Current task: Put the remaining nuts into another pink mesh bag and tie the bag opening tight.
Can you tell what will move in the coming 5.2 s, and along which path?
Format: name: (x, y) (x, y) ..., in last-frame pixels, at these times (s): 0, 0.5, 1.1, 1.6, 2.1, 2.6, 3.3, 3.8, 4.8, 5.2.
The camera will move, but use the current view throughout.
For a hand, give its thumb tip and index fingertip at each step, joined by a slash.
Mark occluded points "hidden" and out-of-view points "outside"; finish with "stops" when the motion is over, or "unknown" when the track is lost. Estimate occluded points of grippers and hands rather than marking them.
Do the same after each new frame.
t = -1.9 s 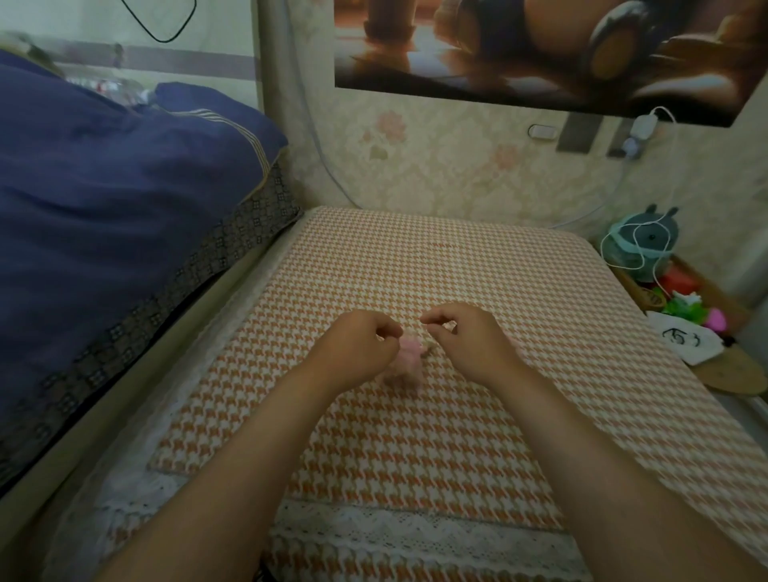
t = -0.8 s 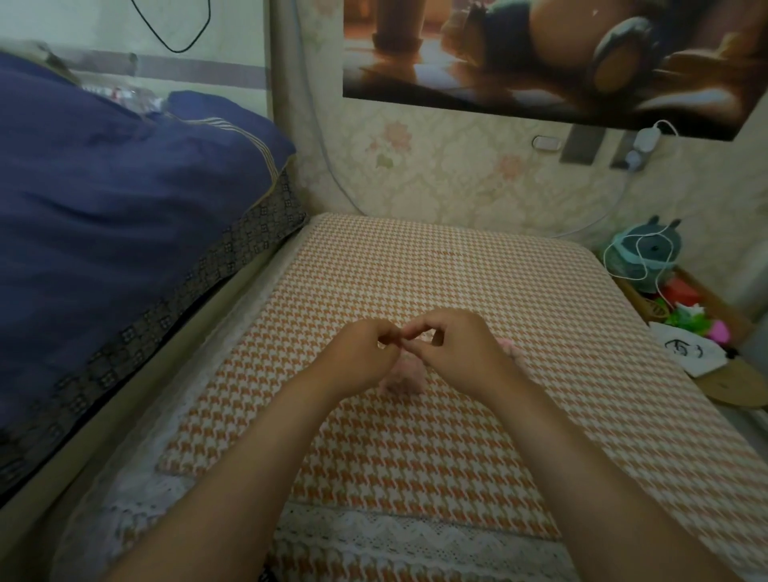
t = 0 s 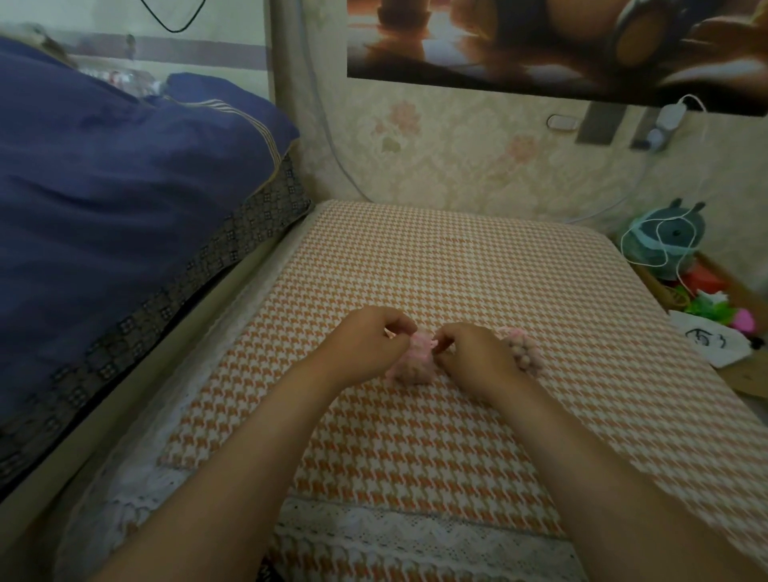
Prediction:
pink mesh drawstring bag: (414, 361) (413, 361) (411, 363) (411, 361) (426, 365) (431, 367) (430, 362) (428, 363) (435, 359) (416, 356)
left hand: (404, 331)/(416, 325) (404, 331)/(414, 325) (394, 318)/(409, 315) (379, 347)/(397, 339) (392, 355)/(396, 351) (440, 334)/(439, 325) (396, 314)/(405, 311) (398, 344)/(402, 341) (435, 335)/(442, 339) (406, 322)/(407, 334)
right hand: (436, 352)/(431, 351) (421, 313)/(422, 308) (421, 332)/(410, 329) (428, 335)/(414, 330) (443, 340)/(427, 337) (447, 340)/(430, 336) (450, 338)/(435, 334) (445, 336)/(433, 334) (457, 326)/(442, 323) (446, 344)/(432, 330)

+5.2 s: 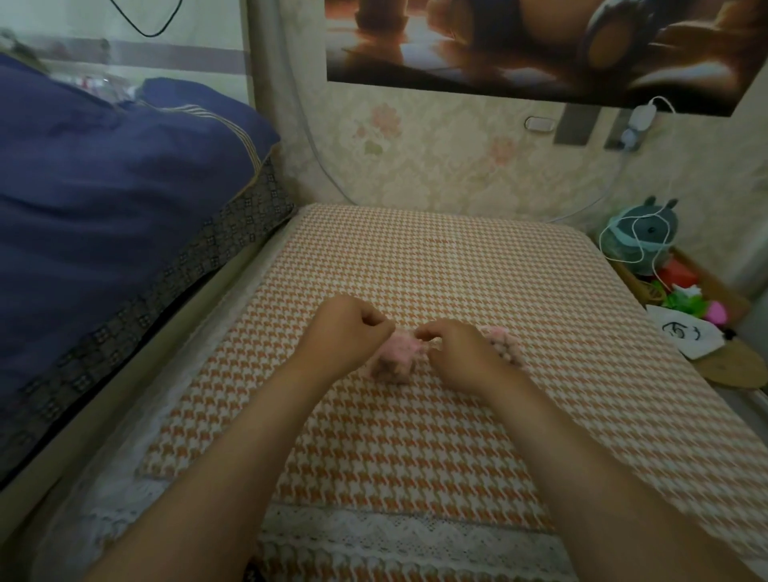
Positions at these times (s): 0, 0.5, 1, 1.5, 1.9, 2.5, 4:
pink mesh drawstring bag: (396, 358) (375, 360) (369, 358) (362, 352) (353, 355) (352, 362) (453, 367)
left hand: (386, 324)/(386, 336) (362, 335)/(376, 337) (359, 330)/(370, 322) (345, 327)/(360, 319) (336, 330)/(351, 321) (339, 332)/(356, 326) (439, 332)/(434, 325)
right hand: (427, 345)/(413, 331) (413, 347)/(407, 342) (370, 321)/(369, 315) (389, 313)/(376, 309) (385, 335)/(377, 330) (345, 327)/(341, 320) (470, 343)/(451, 335)

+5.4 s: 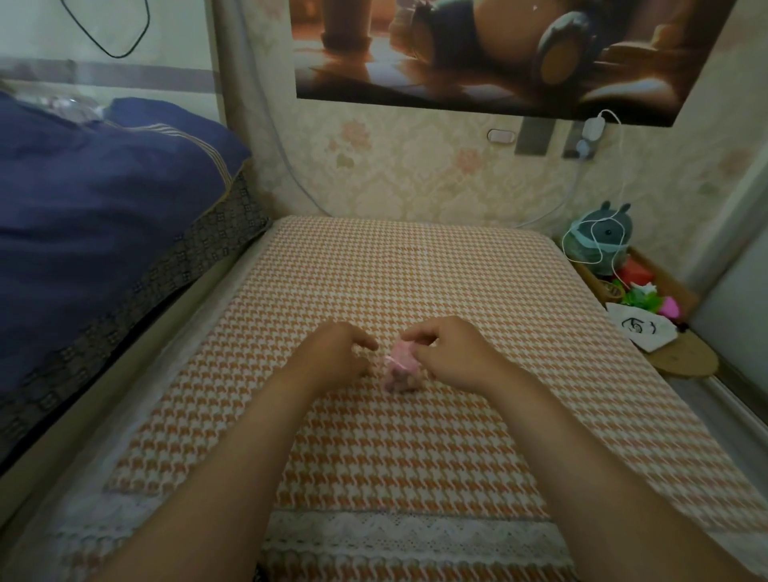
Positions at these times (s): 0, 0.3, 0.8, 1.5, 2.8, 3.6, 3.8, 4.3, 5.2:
pink mesh drawstring bag: (402, 367) (401, 369) (406, 373) (407, 364) (413, 366) (390, 376) (392, 378) (393, 381) (387, 375)
left hand: (369, 357)/(378, 345) (378, 352)/(380, 353) (418, 343)/(423, 336) (352, 357)/(361, 345) (427, 355)/(414, 325) (403, 400)/(401, 363) (414, 397)/(406, 373) (394, 378)/(391, 369) (341, 351)/(334, 369)
right hand: (414, 343)/(399, 332) (418, 346)/(404, 338) (417, 349)/(408, 353) (422, 343)/(408, 333) (438, 343)/(410, 337) (406, 364)/(394, 369) (403, 366)/(388, 373) (417, 368)/(409, 370) (439, 359)/(447, 369)

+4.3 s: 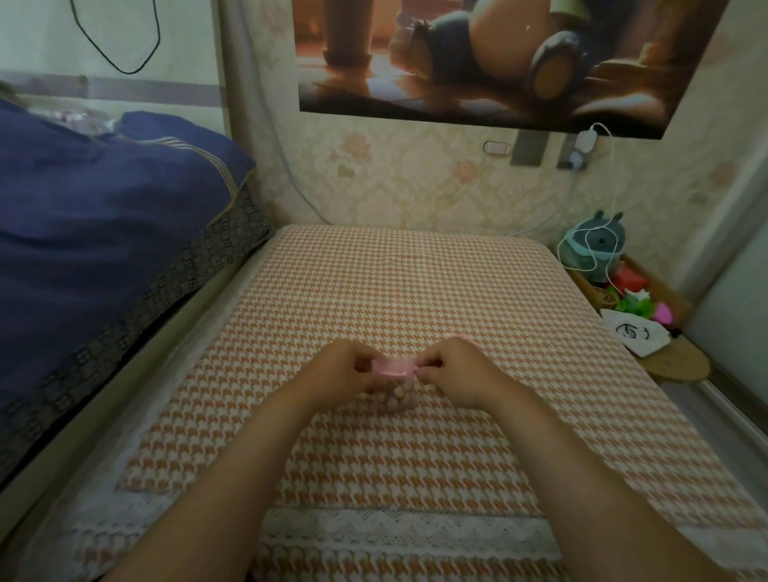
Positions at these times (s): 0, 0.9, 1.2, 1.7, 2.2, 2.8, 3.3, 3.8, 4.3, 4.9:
pink mesh drawstring bag: (394, 383) (387, 378) (387, 381) (387, 397) (392, 408) (398, 409) (400, 397) (375, 378) (374, 382) (383, 383)
left hand: (394, 380)/(391, 372) (343, 355)/(337, 372) (344, 360)/(333, 376) (375, 361)/(373, 373) (399, 381)/(400, 394) (398, 367)/(406, 383) (402, 420)/(395, 384) (371, 369)/(362, 366) (367, 361)/(362, 352) (383, 361)/(385, 349)
right hand: (417, 370)/(409, 372) (438, 362)/(445, 372) (437, 367)/(444, 366) (435, 394)/(438, 404) (405, 363)/(403, 361) (395, 385)/(395, 379) (397, 376)/(398, 385) (399, 372)/(400, 376) (375, 366)/(374, 369) (388, 364)/(378, 365)

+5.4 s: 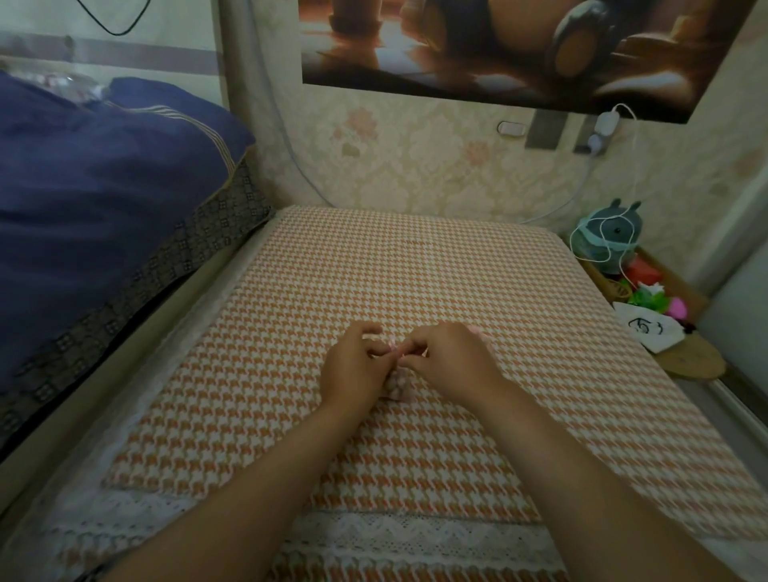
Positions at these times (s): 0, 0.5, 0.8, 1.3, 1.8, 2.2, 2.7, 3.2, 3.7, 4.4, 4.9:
pink mesh drawstring bag: (392, 383) (398, 387) (403, 386) (408, 381) (409, 391) (407, 393) (412, 394) (412, 392) (406, 379) (406, 380) (407, 367)
pink mesh bag of nuts: (476, 332) (476, 332) (476, 332) (476, 332) (476, 332) (476, 332) (476, 332) (476, 332) (476, 332) (476, 332) (469, 353)
left hand: (403, 347)/(384, 332) (401, 359)/(408, 355) (398, 356)/(404, 352) (401, 354)/(402, 354) (401, 362)/(407, 354) (401, 361)/(404, 360) (410, 376)/(409, 372) (402, 371)/(400, 376) (387, 365)/(386, 375) (385, 357)/(384, 366) (413, 383)/(414, 339)
right hand: (399, 353)/(398, 350) (399, 352)/(392, 348) (399, 348)/(393, 347) (403, 339)/(397, 342) (408, 358)/(405, 362) (404, 362)/(400, 365) (413, 366)/(405, 374) (412, 370)/(405, 377) (423, 371)/(421, 375) (427, 374)/(428, 382) (460, 358)/(450, 338)

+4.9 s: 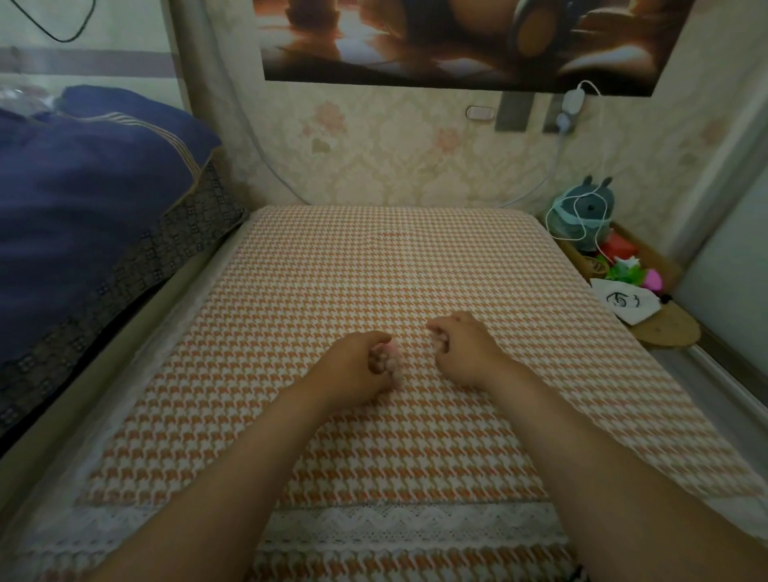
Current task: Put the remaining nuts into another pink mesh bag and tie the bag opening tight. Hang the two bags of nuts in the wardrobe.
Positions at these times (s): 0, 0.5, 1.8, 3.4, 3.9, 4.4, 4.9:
pink mesh drawstring bag: (384, 359) (387, 362) outside hidden hidden hidden hidden
pink mesh bag of nuts: (440, 340) (413, 363) outside hidden hidden hidden hidden
left hand: (391, 374)/(390, 330) (401, 378)/(390, 322) outside unknown
right hand: (438, 345)/(428, 326) (407, 383)/(413, 318) outside unknown

